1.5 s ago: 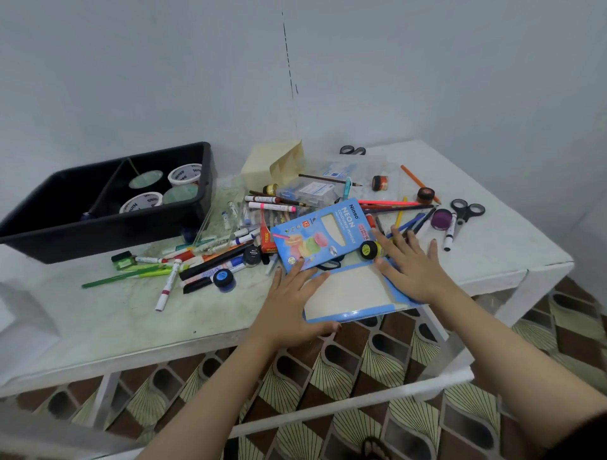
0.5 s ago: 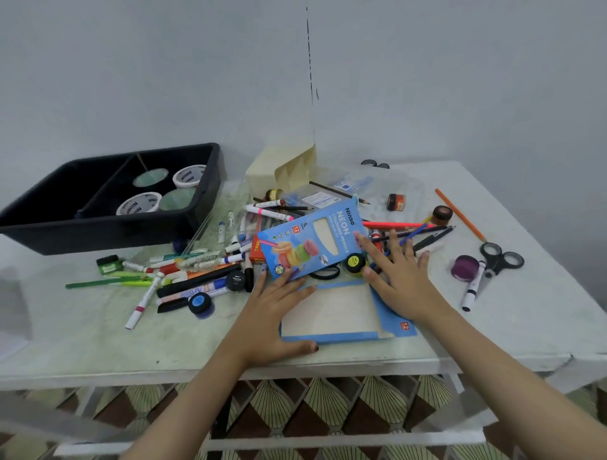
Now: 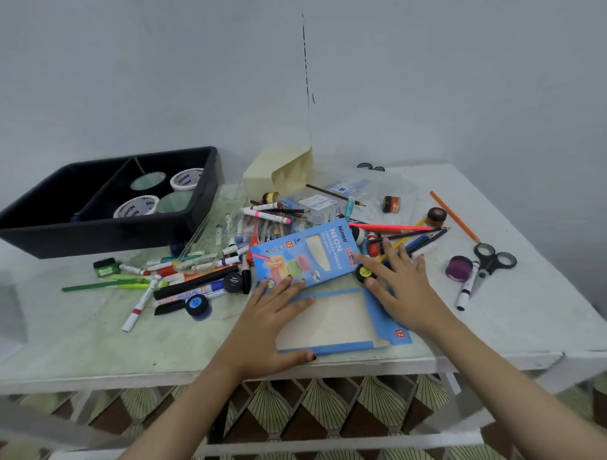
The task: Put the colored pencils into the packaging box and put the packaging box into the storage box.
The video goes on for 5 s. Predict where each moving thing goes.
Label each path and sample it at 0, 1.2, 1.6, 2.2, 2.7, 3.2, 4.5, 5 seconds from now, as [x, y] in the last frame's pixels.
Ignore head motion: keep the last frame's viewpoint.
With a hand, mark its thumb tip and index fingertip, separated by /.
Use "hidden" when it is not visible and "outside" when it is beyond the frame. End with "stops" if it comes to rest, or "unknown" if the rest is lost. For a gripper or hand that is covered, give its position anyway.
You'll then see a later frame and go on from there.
neon pink pencil: [391, 228] [387, 226] [402, 207] [355, 202] [319, 220] [350, 222] [356, 228] [353, 236]
red pencil: [396, 233] [396, 233] [396, 233] [396, 233] [385, 207] [381, 225] [363, 230] [361, 238]
dark purple pencil: [410, 234] [410, 234] [410, 234] [410, 234] [410, 234] [410, 234] [388, 236] [368, 235]
left hand: [319, 350]/[316, 293] [367, 234]/[375, 218] [359, 249]/[367, 230] [366, 208]/[387, 206] [332, 212]/[348, 206] [365, 212]/[388, 217] [366, 227]/[385, 233] [364, 241]/[382, 238]
right hand: [367, 277]/[354, 250] [427, 227]/[426, 226] [440, 188]/[437, 191] [403, 195]/[399, 198] [412, 196]/[411, 200] [384, 162]/[384, 166] [405, 209]/[402, 195] [379, 185]/[376, 180]

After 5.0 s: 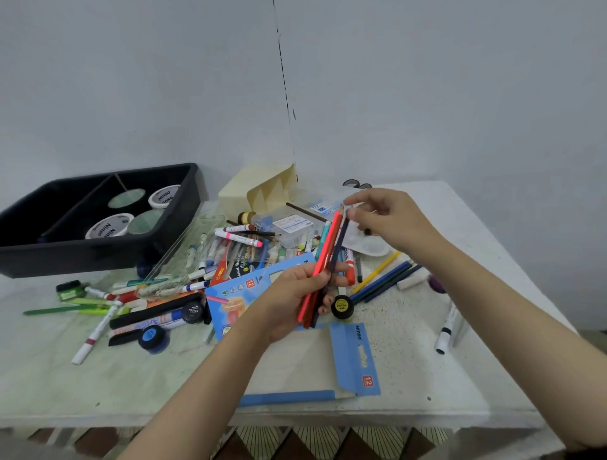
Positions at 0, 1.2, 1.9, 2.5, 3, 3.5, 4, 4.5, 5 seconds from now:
neon pink pencil: [320, 266] [274, 270] [288, 290] [269, 330] [279, 345] [276, 358] [272, 368] stops
red pencil: [324, 270] [283, 275] [296, 296] [282, 332] [290, 352] [291, 356] [283, 370] [295, 382] [295, 382]
dark purple pencil: [331, 267] [289, 269] [302, 296] [288, 331] [284, 347] [294, 359] [287, 375] [297, 378] [297, 383]
dark brown pencil: [310, 214] [313, 279] [304, 308] [290, 338] [297, 353] [297, 360] [292, 376] [301, 381] [302, 385]
left hand: [329, 273]/[348, 270] [290, 274]/[306, 265] [302, 304]/[321, 296] [287, 338]/[311, 337] [242, 340]/[257, 327] [231, 384]/[236, 346] [235, 394]/[241, 350] [237, 397]/[247, 357] [245, 388]/[264, 350]
right hand: [348, 210]/[345, 204] [335, 204]/[332, 210] [315, 241]/[309, 223] [304, 270]/[304, 268] [326, 304]/[322, 302] [333, 329]/[329, 323] [317, 346]/[317, 344] [350, 354]/[339, 351] [331, 367]/[332, 362]

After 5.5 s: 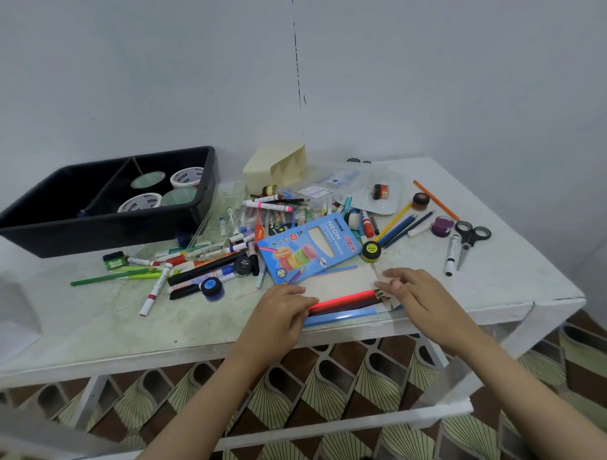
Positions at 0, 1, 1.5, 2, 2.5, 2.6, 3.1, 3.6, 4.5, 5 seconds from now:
orange pencil: [437, 201] [437, 201] [437, 201] [437, 195] [446, 166] [448, 152] [377, 211] [343, 223] [354, 218] [341, 228]
yellow pencil: [394, 222] [394, 222] [394, 222] [394, 222] [394, 222] [394, 222] [394, 222] [387, 228] [383, 187] [348, 214]
left hand: [305, 311]/[316, 299] [323, 312]/[324, 301] [335, 260]/[337, 253] [352, 234]/[358, 229] [361, 213]/[367, 205] [367, 203]/[371, 193] [376, 211]/[389, 208] [349, 212]/[367, 211] [357, 208]/[378, 210] [351, 216]/[367, 216]
right hand: [394, 280]/[371, 280] [394, 300]/[376, 280] [456, 207]/[454, 208] [460, 211]/[457, 202] [465, 154]/[471, 143] [474, 130]/[486, 117] [403, 180]/[395, 185] [404, 208]/[398, 210] [384, 162]/[381, 165] [386, 212]/[382, 218]

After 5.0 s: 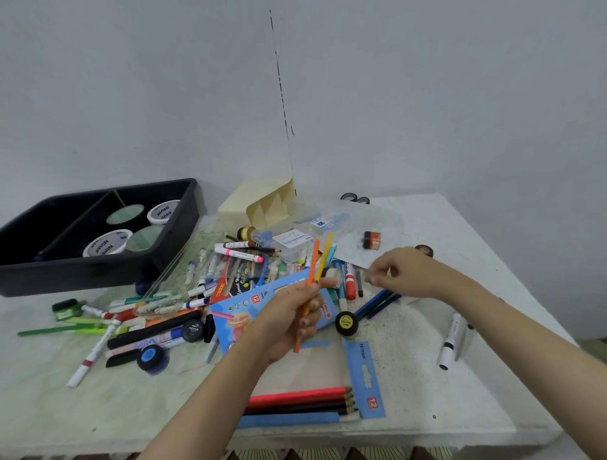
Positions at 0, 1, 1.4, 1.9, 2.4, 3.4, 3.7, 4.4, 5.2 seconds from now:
orange pencil: [306, 296] [308, 298] [317, 304] [312, 311] [292, 295] [289, 301] [302, 305] [314, 311] [314, 332]
yellow pencil: [316, 280] [316, 290] [323, 300] [352, 221] [299, 286] [303, 295] [317, 302] [332, 312] [334, 340]
blue pencil: [373, 304] [347, 293] [336, 294] [328, 298] [301, 285] [298, 285] [313, 290] [333, 293] [332, 326]
dark green pencil: [378, 305] [378, 305] [378, 305] [378, 305] [378, 305] [367, 302] [364, 258] [357, 282] [341, 332]
yellow paint jar with black lid: [346, 323] [346, 323] [346, 323] [346, 323] [343, 325] [337, 328] stops
left hand: [319, 283]/[339, 283] [321, 288]/[339, 286] [331, 300]/[350, 295] [328, 316]/[345, 301] [301, 279]/[319, 270] [304, 290]/[318, 281] [320, 295]/[334, 288] [334, 316]/[348, 306] [333, 338]/[351, 327]
right hand: [369, 275]/[364, 279] [360, 251]/[351, 258] [338, 237]/[341, 228] [386, 162]/[382, 162] [316, 328]/[317, 326] [372, 297]/[360, 296] [366, 280]/[352, 281] [373, 233]/[381, 202] [351, 264]/[347, 253]

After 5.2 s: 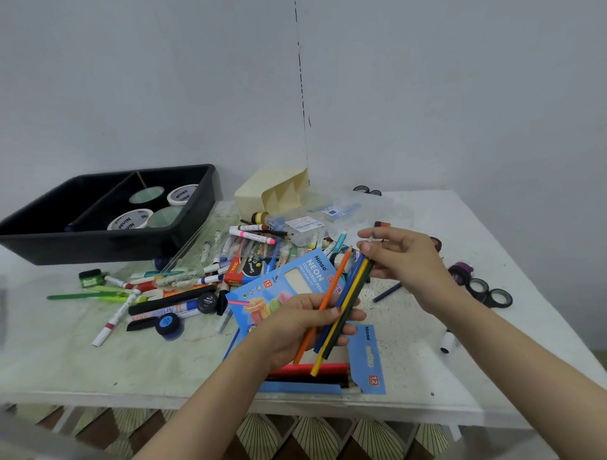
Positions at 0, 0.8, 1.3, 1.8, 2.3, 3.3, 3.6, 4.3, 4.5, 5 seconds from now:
orange pencil: [322, 306] [302, 318] [325, 311] [326, 324] [293, 336] [296, 344] [296, 351] stops
yellow pencil: [340, 315] [309, 342] [327, 325] [312, 340] [292, 348] [289, 363] [294, 364] stops
blue pencil: [340, 302] [314, 321] [331, 317] [323, 330] [291, 343] [294, 355] stops
dark green pencil: [348, 307] [302, 344] [318, 334] [304, 352] [275, 362] [281, 374] [285, 373] [294, 367] stops
navy pencil: [391, 290] [391, 290] [391, 290] [391, 290] [391, 290] [391, 290] [391, 290] [391, 290] [391, 290] [402, 278]
left hand: [339, 313]/[357, 305] [313, 326]/[339, 326] [250, 343]/[263, 324] [239, 392]/[252, 362] [241, 394]/[254, 355] [233, 387]/[269, 332] [236, 387]/[271, 338] [248, 386]/[262, 350] [255, 371]/[271, 339] [288, 318]/[302, 304]
right hand: [360, 245]/[357, 235] [324, 272]/[322, 255] [366, 288]/[371, 279] [358, 317]/[368, 314] [321, 329]/[325, 321] [308, 371]/[322, 334] [311, 378]/[317, 347] [313, 374]/[321, 332] [336, 323]/[333, 311] [380, 292]/[369, 289]

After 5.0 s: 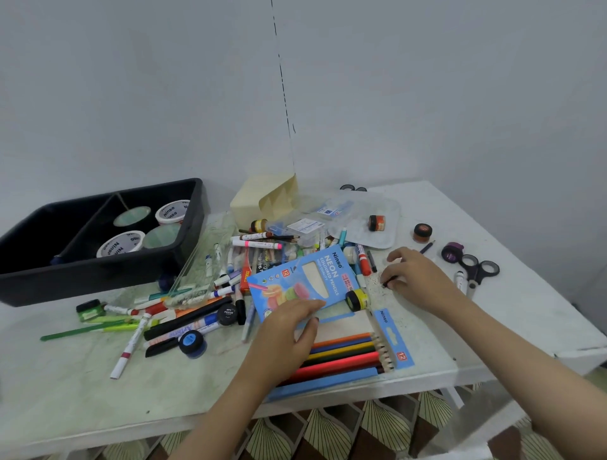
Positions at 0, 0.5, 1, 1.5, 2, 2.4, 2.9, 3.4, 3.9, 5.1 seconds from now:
navy pencil: [410, 263] [370, 240] [306, 265] [222, 269] [203, 253] [216, 257] [202, 265] [202, 266] [196, 273] [16, 349]
black pencil: hidden hidden [275, 234] [279, 235] [272, 195] [226, 259] [210, 265] [211, 266] [205, 273] [39, 348]
brown pencil: hidden hidden [251, 232] [251, 232] [251, 232] [255, 233] [261, 235] [264, 191] [229, 280] [66, 348]
green pencil: [80, 330] [80, 330] [80, 330] [80, 330] [80, 330] [80, 330] [80, 330] [80, 330] [80, 330] [118, 303]
left hand: [317, 314]/[327, 299] [339, 255]/[357, 262] [303, 263]/[309, 244] [227, 255]/[240, 242] [211, 240]/[228, 230] [232, 244]/[252, 240] [217, 248]/[232, 240] [214, 247]/[232, 239] [217, 261]/[237, 252] [43, 330]/[59, 311]
right hand: [390, 279]/[378, 277] [366, 267]/[353, 266] [334, 274]/[318, 267] [295, 245]/[298, 237] [280, 166]/[276, 167] [252, 203]/[251, 212] [276, 233]/[275, 227] [272, 168]/[271, 158] [214, 232]/[210, 222] [117, 272]/[113, 271]

